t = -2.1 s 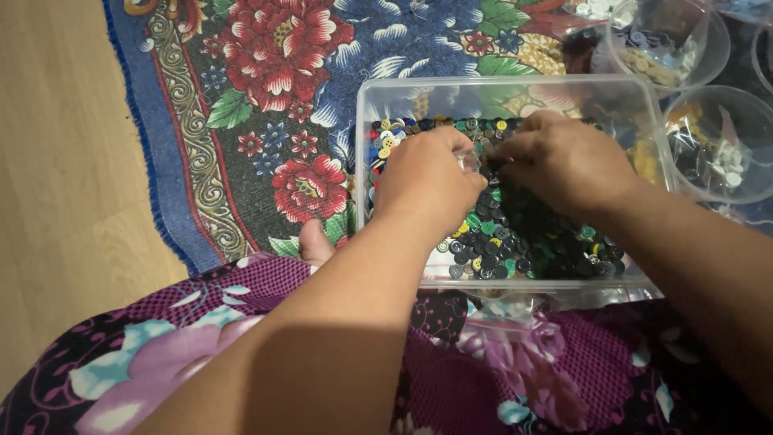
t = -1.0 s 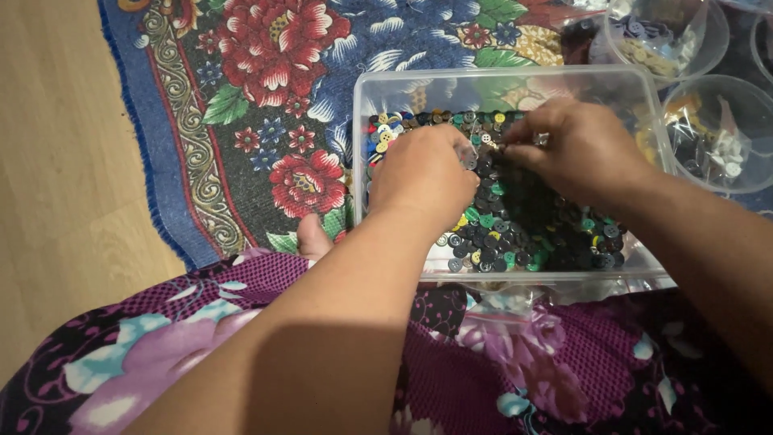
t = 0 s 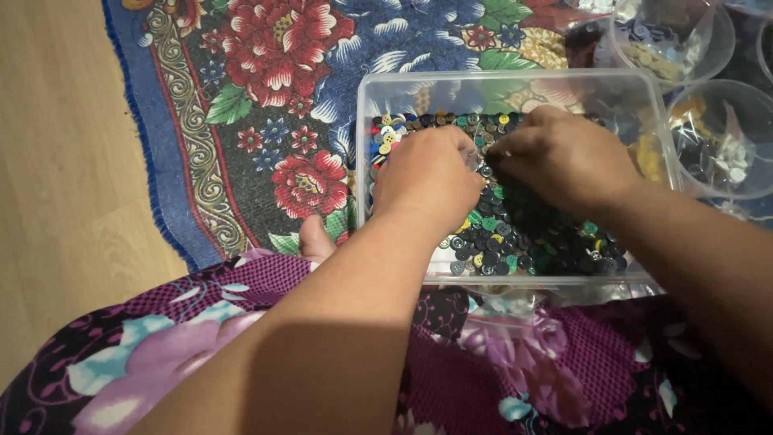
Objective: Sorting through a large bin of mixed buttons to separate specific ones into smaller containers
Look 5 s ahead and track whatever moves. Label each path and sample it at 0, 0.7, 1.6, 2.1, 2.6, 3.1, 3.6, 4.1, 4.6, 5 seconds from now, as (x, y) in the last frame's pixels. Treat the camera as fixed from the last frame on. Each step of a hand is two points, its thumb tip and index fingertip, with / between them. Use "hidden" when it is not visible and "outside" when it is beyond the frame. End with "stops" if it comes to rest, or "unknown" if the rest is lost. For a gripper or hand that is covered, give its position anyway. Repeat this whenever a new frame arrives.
small clear plastic bag: (471, 158) (471, 157) (469, 162) (470, 160) (468, 155) (471, 156) (475, 159) (483, 162) (485, 134) (497, 143)
small black button: hidden hidden hidden hidden (515, 122) (491, 131) (475, 147) hidden hidden hidden
left hand: (464, 183)/(470, 161) (468, 182)/(469, 156) (468, 179)/(467, 161) (466, 179)/(463, 166) (471, 180)/(469, 159) (476, 178)/(469, 154) (469, 181)/(470, 171) (495, 182)/(483, 151) (472, 128)/(453, 92) (477, 138)/(494, 86)
right hand: (502, 165)/(497, 154) (502, 171)/(494, 159) (473, 163)/(464, 154) (497, 182)/(487, 170) (522, 125)/(524, 131) (497, 142)/(496, 139) (485, 156)/(479, 158) (485, 145)/(482, 180) (519, 119)/(514, 121) (516, 123)/(490, 139)

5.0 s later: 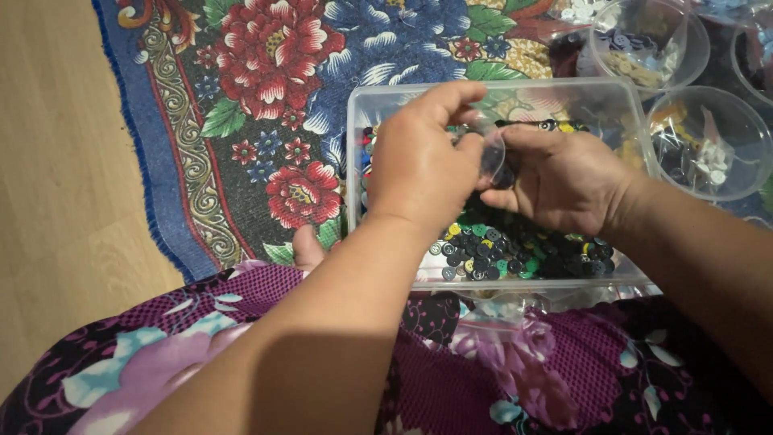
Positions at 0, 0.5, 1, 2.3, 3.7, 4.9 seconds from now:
round clear cup of black buttons: (754, 56) (754, 56) (754, 56) (754, 56) outside outside
small clear plastic bag: (486, 147) (529, 134) (533, 147) (466, 139) (546, 168) (546, 168)
small bag of light blue buttons: hidden hidden hidden (733, 52) (744, 71) outside
left hand: (465, 143)/(481, 93) (526, 187)/(521, 76) (532, 186)/(526, 135) (479, 156)/(441, 155) outside outside
right hand: (504, 127)/(480, 143) (504, 133)/(492, 152) (495, 155)/(476, 156) (749, 89)/outside outside (771, 73)/outside

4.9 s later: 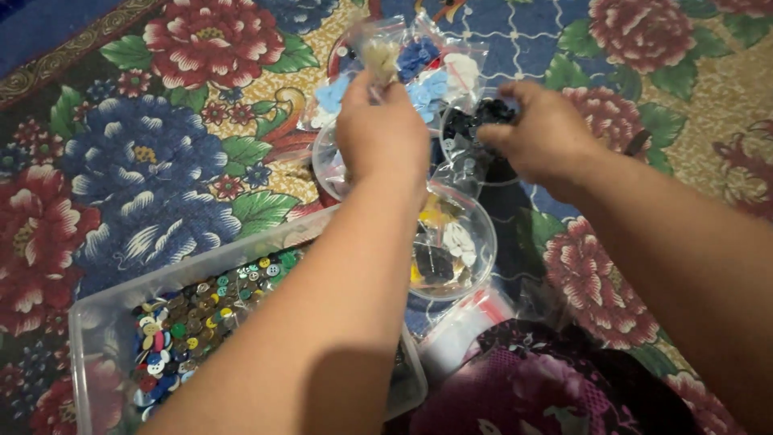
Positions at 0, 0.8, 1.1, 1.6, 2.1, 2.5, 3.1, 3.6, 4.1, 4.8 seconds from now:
round clear cup of black buttons: (481, 135) (469, 173) (469, 173) (469, 173) (514, 146) (545, 144) (456, 145) (248, 264) (244, 283) (250, 271)
small bag of tan buttons: (379, 54) (395, 59) stops
small bag of light blue and white buttons: hidden (422, 104) (395, 117) (375, 130) stops
small bag of dark buttons: (465, 167) (465, 167) (465, 167) (465, 167) (475, 145) (398, 124) (313, 100) stops
left hand: (393, 96)/(378, 73) (373, 132)/(387, 129) (313, 112)/(291, 94) (464, 213)/(466, 212) (463, 196)/(461, 168) (408, 155)/(390, 109) (423, 153)/(398, 130) (288, 260)/(264, 219) (283, 274)/(260, 228) (282, 283)/(258, 231)
right hand: (488, 139)/(502, 95) (448, 124)/(453, 126) (427, 110)/(423, 113) (541, 77)/(517, 87) (543, 172)/(538, 159) (582, 174)/(568, 159) (514, 138)/(505, 119) (315, 223)/(309, 206) (318, 205)/(324, 202) (273, 255)/(267, 242)

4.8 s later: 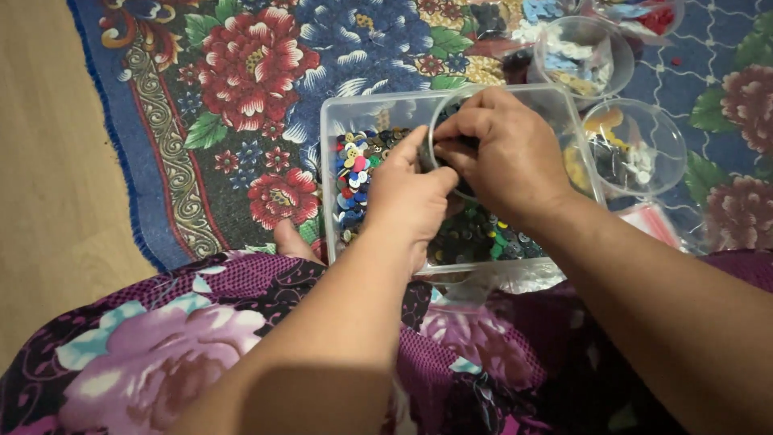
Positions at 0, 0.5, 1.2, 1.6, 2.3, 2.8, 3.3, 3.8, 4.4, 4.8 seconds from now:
round clear cup of black buttons: (465, 143) (470, 133) (479, 155) (482, 156) (428, 102) (274, 93) (263, 159) (277, 147) stops
left hand: (447, 179)/(421, 130) (443, 168)/(416, 126) (459, 183)/(440, 139) (462, 184)/(442, 141) (390, 151)/(372, 108) (271, 140)/(230, 124) (266, 194)/(269, 179) (274, 155)/(212, 166) (465, 168)/(468, 160) (464, 193)/(457, 181)
right hand: (442, 151)/(441, 137) (518, 114)/(516, 112) (463, 169)/(456, 165) (464, 170)/(457, 163) (547, 122)/(542, 131) (521, 159)/(513, 149) (507, 174)/(497, 167) (507, 159)/(505, 139) (511, 118)/(492, 106) (456, 167)/(455, 161)

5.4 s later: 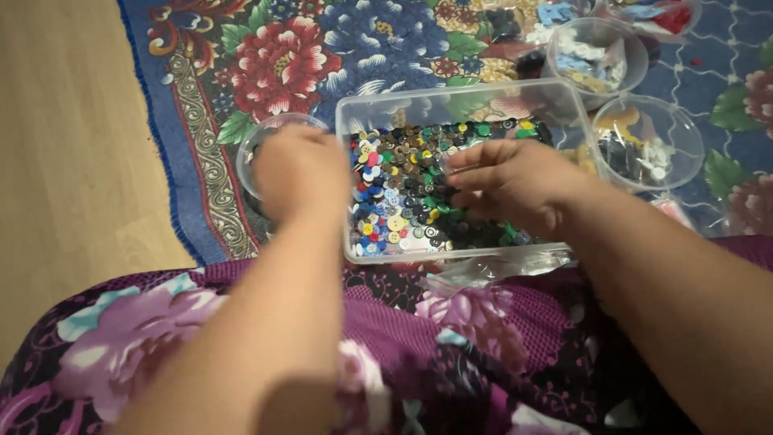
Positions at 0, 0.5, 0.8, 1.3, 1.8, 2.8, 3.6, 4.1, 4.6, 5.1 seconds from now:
left hand: (326, 151)/(332, 154) (300, 140)/(302, 131) (302, 147)/(306, 138) (280, 124)/(284, 125) (339, 118)/(344, 115) (448, 190)/(463, 186) (462, 203)/(463, 196) (460, 201)/(460, 193) (458, 196)/(457, 197) (462, 192)/(462, 194)
right hand: (453, 181)/(451, 166) (468, 177)/(467, 166) (472, 180)/(473, 170) (525, 166)/(520, 154) (514, 183)/(498, 174) (495, 177)/(487, 171) (470, 184)/(465, 179) (468, 181)/(465, 178) (480, 180)/(473, 168) (468, 190)/(468, 171)

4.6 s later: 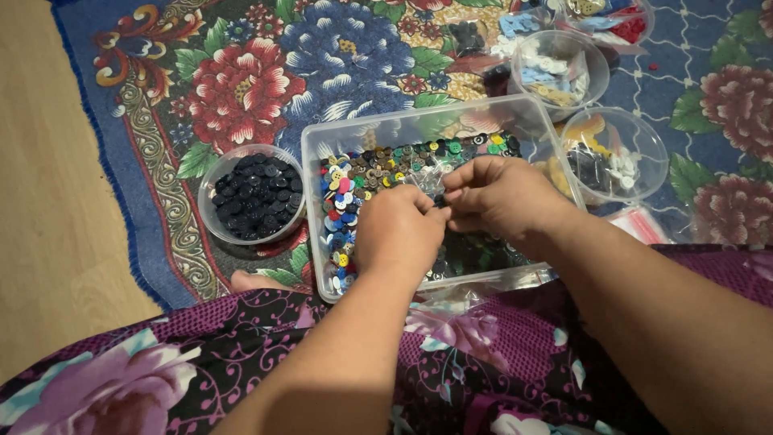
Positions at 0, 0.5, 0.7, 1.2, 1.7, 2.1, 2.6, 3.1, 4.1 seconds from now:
right hand: (455, 201)/(447, 188) (444, 212)/(443, 192) (442, 210)/(443, 191) (441, 211)/(441, 193) (443, 211)/(440, 194) (444, 212)/(439, 192) (448, 211)/(440, 188) (480, 203)/(478, 175) (484, 205)/(476, 188)

